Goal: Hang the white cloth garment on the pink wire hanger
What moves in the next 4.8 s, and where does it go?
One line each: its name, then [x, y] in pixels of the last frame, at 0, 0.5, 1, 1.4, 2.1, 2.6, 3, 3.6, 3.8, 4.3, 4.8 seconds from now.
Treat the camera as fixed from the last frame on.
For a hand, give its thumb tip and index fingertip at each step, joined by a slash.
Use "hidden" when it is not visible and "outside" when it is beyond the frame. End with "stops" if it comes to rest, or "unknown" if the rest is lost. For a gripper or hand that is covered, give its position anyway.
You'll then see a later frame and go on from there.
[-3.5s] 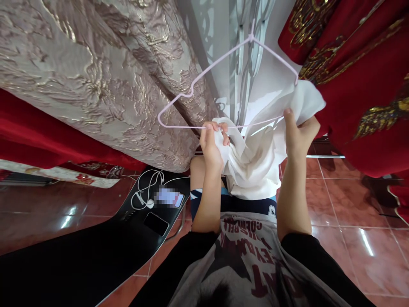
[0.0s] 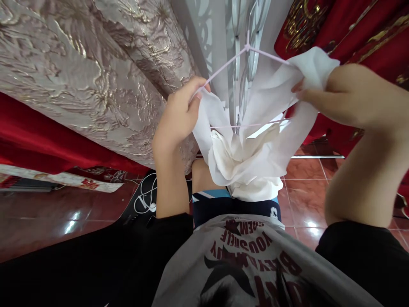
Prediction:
white cloth garment: [256, 149] [260, 153] [252, 150] [254, 154] [257, 146] [259, 146] [259, 148] [251, 156] [244, 156] [251, 157] [257, 151]
left hand: [208, 100]/[207, 94] [206, 99]/[195, 90] [214, 107]/[217, 93] [218, 120]/[213, 97] [218, 141]/[212, 136] [228, 141]/[224, 131] [232, 139]/[229, 131] [205, 126]/[204, 127] [168, 124]/[163, 109] [178, 133]/[204, 130] [172, 136]/[204, 140]
right hand: [305, 95]/[321, 105] [311, 78]/[338, 94] [312, 73]/[320, 61] [237, 134]/[235, 119] [240, 130]/[241, 131] [240, 130]/[241, 131] [240, 130]/[242, 131] [241, 132]/[242, 133] [241, 131]/[242, 133] [238, 132]/[239, 132] [291, 123]/[303, 111]

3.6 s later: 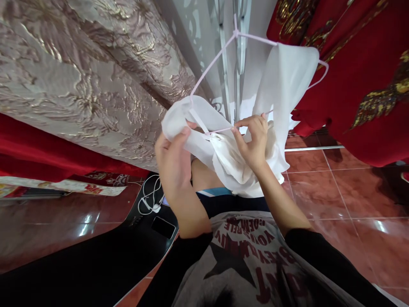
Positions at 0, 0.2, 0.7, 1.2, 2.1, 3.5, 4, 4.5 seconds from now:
pink wire hanger: [242, 82] [240, 83] [240, 82] [243, 80] [243, 80] [246, 83] stops
white cloth garment: [243, 153] [237, 153] [246, 154] [251, 147] [251, 151] [259, 155] [250, 157] [243, 160]
left hand: [191, 126]/[190, 127] [153, 126]/[146, 111] [166, 134]/[195, 130] [160, 138]/[196, 139] [158, 139]/[193, 139] [160, 136]/[194, 140] [166, 136]/[198, 140] [173, 132]/[195, 134]
right hand: [233, 129]/[236, 130] [234, 128]/[235, 129] [231, 129]/[232, 129] [286, 115]/[299, 102] [278, 111]/[278, 122] [373, 103]/[353, 107] [293, 110]/[290, 115] [249, 119]/[255, 124]

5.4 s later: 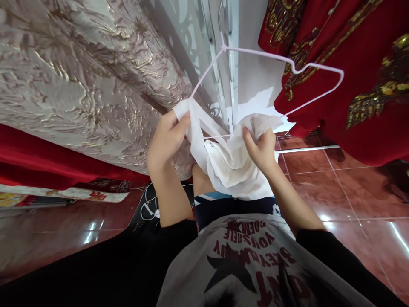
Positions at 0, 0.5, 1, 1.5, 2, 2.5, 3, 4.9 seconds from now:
pink wire hanger: [238, 91] [234, 88] [230, 86] [227, 90] [232, 83] [230, 91] [230, 90] [220, 94]
white cloth garment: [235, 162] [240, 161] [255, 157] [239, 155] [243, 155] [244, 145] [242, 157] [247, 159]
left hand: [191, 111]/[192, 122] [183, 105]/[175, 129] [177, 103]/[166, 130] [176, 97]/[170, 123] [192, 103]/[188, 121] [215, 134]/[179, 117] [202, 122]/[193, 114] [210, 134]/[203, 144]
right hand: [245, 130]/[253, 134] [282, 112]/[283, 115] unknown

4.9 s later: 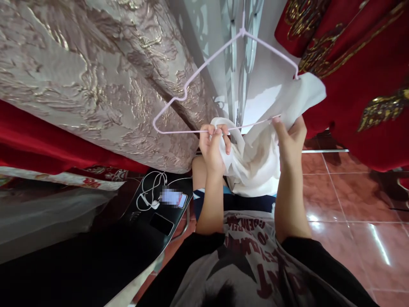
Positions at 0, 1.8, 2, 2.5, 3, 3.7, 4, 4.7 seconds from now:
pink wire hanger: [238, 84] [240, 82] [237, 84] [231, 86] [233, 86] [253, 81] stops
white cloth garment: [257, 155] [254, 160] [252, 163] [228, 159] [227, 157] [267, 158] [267, 156] [253, 149]
left hand: [222, 126]/[212, 137] [223, 129]/[212, 136] [217, 134]/[209, 132] [157, 124]/[142, 103] [155, 104]/[150, 78] [188, 87]/[202, 89] [192, 87]/[205, 87] [204, 87]/[201, 97]
right hand: [279, 117]/[280, 111] [271, 116]/[260, 119] [263, 121]/[260, 130] [251, 127]/[252, 138] [257, 127]/[258, 137] outside [380, 73]/[361, 78] [315, 39]/[345, 68]

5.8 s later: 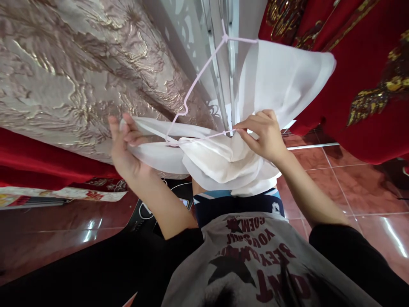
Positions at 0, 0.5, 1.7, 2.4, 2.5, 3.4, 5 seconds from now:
pink wire hanger: [235, 87] [228, 89] [227, 92] [229, 90] [227, 89] [235, 88] [236, 86]
white cloth garment: [240, 153] [252, 141] [254, 148] [258, 158] [253, 158] [240, 165] [261, 160]
left hand: [141, 127]/[130, 121] [197, 135]/[204, 136] [207, 133]/[203, 137] [206, 132]/[203, 135] [206, 132]/[201, 135] [198, 146]/[191, 139] [190, 108]/[187, 112]
right hand: [238, 131]/[234, 132] [238, 139]/[224, 131] [287, 81]/[304, 104] [324, 95]/[320, 105] [300, 103]/[307, 105] [253, 124]/[260, 138] [334, 62]/[343, 60]

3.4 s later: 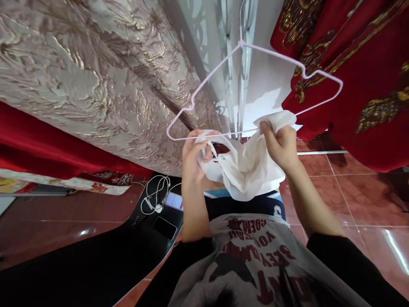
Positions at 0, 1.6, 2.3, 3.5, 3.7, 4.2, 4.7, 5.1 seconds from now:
pink wire hanger: [247, 90] [250, 88] [250, 88] [240, 91] stops
white cloth garment: [248, 164] [269, 160] [268, 158] [240, 157] [235, 156] [262, 146] [259, 153] [259, 154]
left hand: [208, 143]/[201, 136] [204, 106]/[201, 110] [201, 102]/[207, 109] [184, 115]/[154, 83] [148, 118]/[132, 104] [211, 130]/[220, 133] [212, 132]/[221, 136] [213, 132]/[222, 136]
right hand: [262, 125]/[268, 140] [345, 70]/[355, 68] [331, 68]/[320, 75] [239, 135]/[237, 135] [242, 134]/[238, 135] [243, 140]/[233, 135] [292, 121]/[315, 96] [276, 116]/[277, 116]

